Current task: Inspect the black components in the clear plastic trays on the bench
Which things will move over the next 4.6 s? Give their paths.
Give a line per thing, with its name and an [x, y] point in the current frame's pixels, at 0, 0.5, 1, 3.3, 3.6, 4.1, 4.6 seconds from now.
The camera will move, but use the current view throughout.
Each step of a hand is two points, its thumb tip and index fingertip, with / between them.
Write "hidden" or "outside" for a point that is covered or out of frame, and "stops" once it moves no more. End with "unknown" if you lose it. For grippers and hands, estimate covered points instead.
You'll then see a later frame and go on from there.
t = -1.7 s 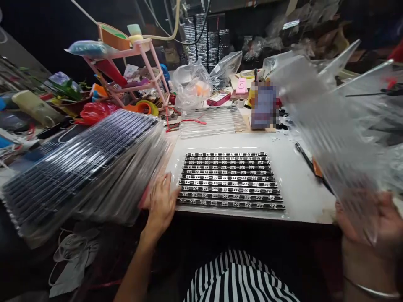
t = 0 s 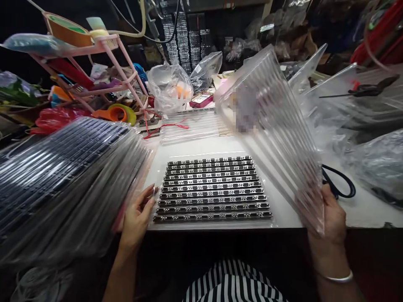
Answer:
clear tray of black components: [212, 190] [212, 190] [212, 190] [220, 195] stops
empty clear ribbed plastic tray: [277, 137] [227, 189] [219, 186] [221, 187] [224, 192] [221, 188] [141, 89]
left hand: [158, 194]/[155, 183] [137, 199]/[147, 188] [148, 199]/[154, 188] [169, 178]/[164, 188] [165, 203]/[162, 188] [167, 197]/[164, 184] [85, 194]/[61, 176]
right hand: [323, 187]/[313, 179] [263, 171]/[262, 159] [260, 172]/[260, 168] [260, 176]/[274, 183] [271, 206]/[269, 185] [265, 197]/[259, 182] [301, 181]/[303, 160]

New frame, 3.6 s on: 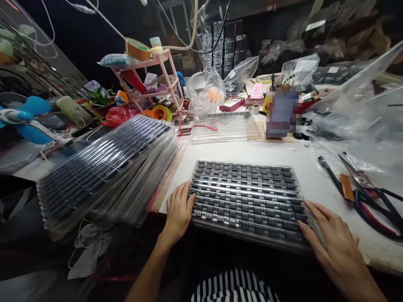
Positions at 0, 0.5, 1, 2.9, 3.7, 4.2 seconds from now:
clear tray of black components: [246, 200] [245, 195] [247, 196] [247, 196] [247, 196] [248, 191]
empty clear ribbed plastic tray: [246, 196] [243, 192] [183, 93] [137, 139] stops
left hand: [192, 194]/[189, 180] [194, 189]/[191, 177] [148, 171]/[137, 155] [202, 205]/[194, 180] [201, 198]/[192, 175] [205, 192]/[199, 170]
right hand: [303, 220]/[303, 198] [296, 209]/[290, 192] [349, 198]/[354, 175] [319, 206]/[316, 192] [319, 205]/[313, 193] [308, 200]/[305, 187]

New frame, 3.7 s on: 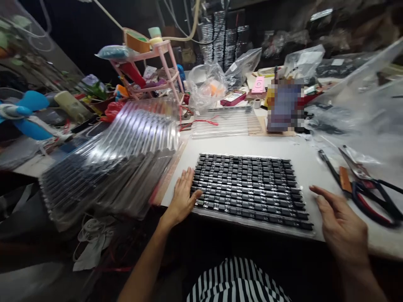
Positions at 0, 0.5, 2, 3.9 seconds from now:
left hand: [202, 192]/[193, 169] [206, 186]/[200, 165] [200, 224]/[199, 207] [206, 202]/[198, 175]
right hand: [318, 198]/[313, 186] [307, 192]/[305, 181] [266, 221]/[259, 209] unknown

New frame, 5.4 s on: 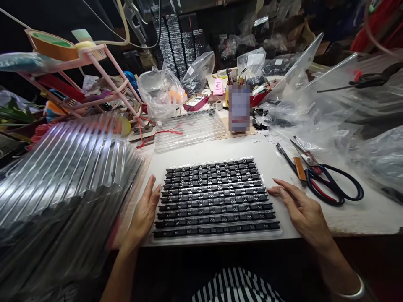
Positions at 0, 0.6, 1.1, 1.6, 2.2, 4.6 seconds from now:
small wooden-handled brush: [300, 169] [300, 169] [300, 169] [293, 157] [280, 134] [273, 146]
left hand: [158, 190]/[152, 176] [162, 208]/[156, 187] [188, 233]/[179, 202] [213, 241]/[209, 211] [232, 238]/[225, 207] unknown
right hand: [280, 192]/[274, 180] [277, 192]/[272, 180] [309, 179]/[310, 172] unknown

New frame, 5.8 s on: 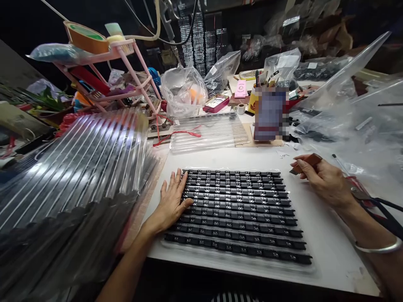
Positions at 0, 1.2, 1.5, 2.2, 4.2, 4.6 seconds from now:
clear tray of black components: [234, 211] [228, 207] [229, 208] [236, 219] [234, 214] [234, 214]
small wooden-handled brush: [306, 164] [360, 181] [351, 246] [368, 263] [335, 189] [359, 215]
left hand: [194, 200]/[187, 172] [181, 231]/[172, 201] [188, 251]/[173, 214] [183, 264]/[160, 229] [182, 250]/[169, 218] [183, 246]/[171, 216]
right hand: [299, 161]/[296, 160] [346, 178]/[349, 159] [343, 235]/[345, 214] [357, 251]/[364, 225] [327, 191]/[328, 180] [328, 227]/[314, 209]

